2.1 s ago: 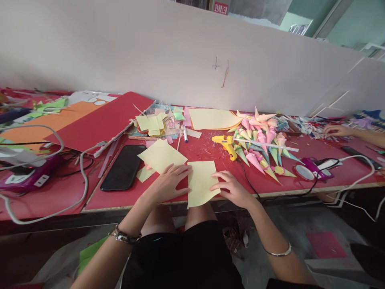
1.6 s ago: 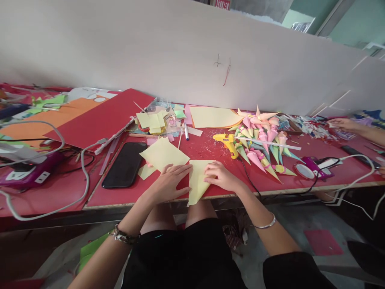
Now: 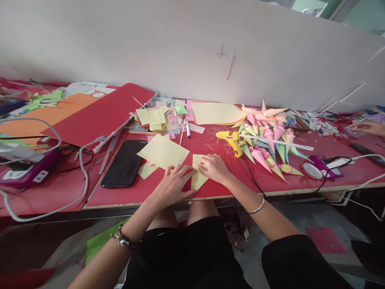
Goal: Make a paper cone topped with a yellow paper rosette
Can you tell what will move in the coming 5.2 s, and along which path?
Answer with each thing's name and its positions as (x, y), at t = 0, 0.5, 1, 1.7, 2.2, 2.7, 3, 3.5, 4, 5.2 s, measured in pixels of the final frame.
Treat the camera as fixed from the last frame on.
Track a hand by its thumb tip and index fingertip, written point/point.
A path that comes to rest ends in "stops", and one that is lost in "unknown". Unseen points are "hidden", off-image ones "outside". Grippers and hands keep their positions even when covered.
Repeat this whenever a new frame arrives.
yellow paper sheet: (199, 173) (198, 173) (203, 170) (204, 170) (207, 174) (206, 181) (204, 178) (204, 177) (207, 175) (205, 178)
right hand: (198, 165)/(203, 168) (200, 164)/(201, 165) (206, 196)/(195, 195) (227, 169)/(219, 159) (209, 202)/(208, 184) (213, 198)/(208, 188) (210, 190)/(207, 189) (210, 181)/(216, 186) (210, 180)/(215, 185) (236, 189)/(221, 184)

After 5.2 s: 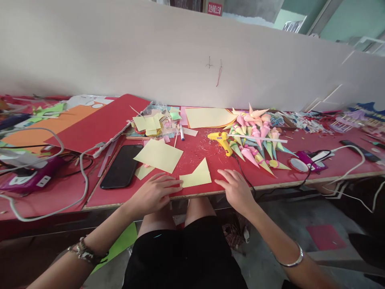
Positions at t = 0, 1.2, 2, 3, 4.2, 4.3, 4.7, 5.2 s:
yellow paper strip: hidden hidden hidden (206, 175) (207, 166) (194, 156) (151, 121) (151, 121)
left hand: (166, 194)/(184, 190) (192, 178)/(195, 170) (192, 177)/(193, 168) (193, 176)/(194, 165) (193, 178)/(193, 166) (193, 178)/(193, 167) (196, 183)/(190, 163) (188, 182)/(196, 177)
right hand: (227, 185)/(214, 182) (203, 161)/(198, 162) (202, 164)/(199, 161) (210, 176)/(206, 169) (207, 165)/(203, 166) (193, 155)/(189, 157) (164, 124)/(162, 119) (208, 175)/(188, 167)

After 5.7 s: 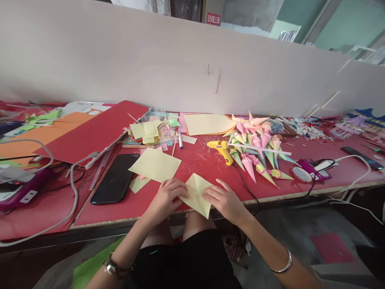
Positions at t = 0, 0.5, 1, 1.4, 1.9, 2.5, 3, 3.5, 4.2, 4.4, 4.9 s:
yellow paper sheet: (198, 194) (195, 187) (194, 187) (194, 187) (194, 187) (194, 185) (195, 187) (195, 186) (197, 187) (195, 191) (190, 189)
left hand: (182, 196)/(188, 199) (183, 197)/(182, 201) (184, 191)/(178, 199) (183, 189)/(178, 197) (177, 194)/(189, 189) (174, 197)/(186, 186) (176, 197)/(188, 179) (175, 198)/(189, 178) (182, 193)/(191, 197) (182, 195)/(182, 206) (179, 193)/(178, 195)
right hand: (209, 199)/(201, 198) (208, 191)/(208, 197) (205, 185)/(209, 190) (205, 183)/(209, 189) (203, 183)/(209, 187) (185, 206)/(176, 199) (213, 197)/(207, 193) (220, 190)/(216, 182) (218, 188)/(197, 188) (211, 190)/(196, 189) (204, 189)/(205, 192)

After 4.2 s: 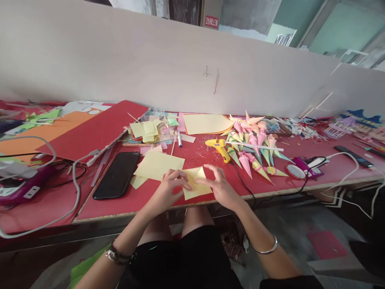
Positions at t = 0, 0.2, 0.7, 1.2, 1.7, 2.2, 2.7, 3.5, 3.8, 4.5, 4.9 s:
yellow paper sheet: (196, 182) (193, 187) (188, 184) (190, 173) (188, 170) (187, 172) (190, 175) (185, 181) (185, 182) (190, 185) (192, 182)
left hand: (181, 188)/(190, 193) (182, 189)/(181, 200) (179, 187)/(177, 189) (182, 178)/(182, 173) (188, 178)/(189, 186) (190, 182)/(190, 180) (189, 184)/(191, 183) (190, 183)/(193, 187) (190, 182)/(193, 188) (193, 188)/(186, 203) (189, 184)/(182, 197)
right hand: (216, 184)/(195, 183) (209, 186)/(194, 185) (202, 184)/(203, 187) (199, 177)/(203, 173) (194, 179)/(192, 178) (191, 181)/(191, 180) (191, 181)/(190, 182) (195, 180)/(193, 177) (196, 178)/(194, 184) (193, 183)/(196, 191) (196, 177)/(204, 190)

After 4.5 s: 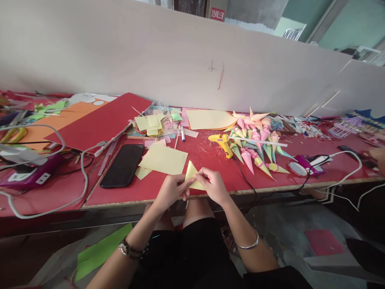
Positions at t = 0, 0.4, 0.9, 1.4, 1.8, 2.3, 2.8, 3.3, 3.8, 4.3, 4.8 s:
yellow paper sheet: (192, 177) (194, 174) (189, 176) (193, 179) (196, 179) (192, 177) (195, 174) (195, 174) (192, 185) (187, 180) (185, 181)
left hand: (196, 180)/(189, 194) (191, 176)/(184, 189) (184, 171)/(183, 183) (189, 175)/(188, 190) (194, 180)/(190, 191) (189, 177)/(187, 190) (190, 178)/(194, 190) (194, 181)/(192, 193) (187, 184)/(179, 193) (182, 184)/(175, 200) (185, 175)/(185, 192)
right hand: (195, 175)/(198, 183) (198, 169)/(205, 182) (191, 202)/(185, 177) (195, 178)/(194, 181) (196, 176)/(198, 167) (197, 180)/(190, 181) (194, 177)/(198, 179) (197, 176)/(199, 165) (192, 182)/(193, 185) (209, 172)/(203, 172) (191, 187)/(182, 182)

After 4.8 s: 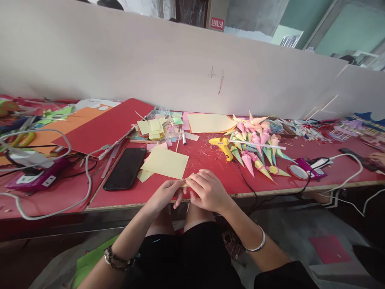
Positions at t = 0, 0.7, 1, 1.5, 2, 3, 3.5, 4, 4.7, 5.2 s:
yellow paper sheet: (186, 183) (193, 187) (194, 186) (196, 156) (194, 152) stops
yellow paper sheet: (165, 163) (165, 163) (165, 163) (163, 162) (177, 181) (195, 177) (190, 175) stops
left hand: (186, 178)/(186, 194) (184, 184)/(179, 197) (186, 184)/(181, 198) (183, 186)/(180, 170) (171, 199)/(181, 194) (185, 192)/(188, 171) (186, 189)/(186, 168) (188, 192)/(184, 165) (187, 191)/(185, 166) (187, 190)/(187, 167)
right hand: (192, 189)/(184, 184) (203, 178)/(203, 185) (196, 184)/(192, 184) (196, 165)/(196, 156) (192, 189)/(186, 169) (208, 184)/(204, 186) (191, 175)/(194, 176) (189, 172)/(193, 174) stops

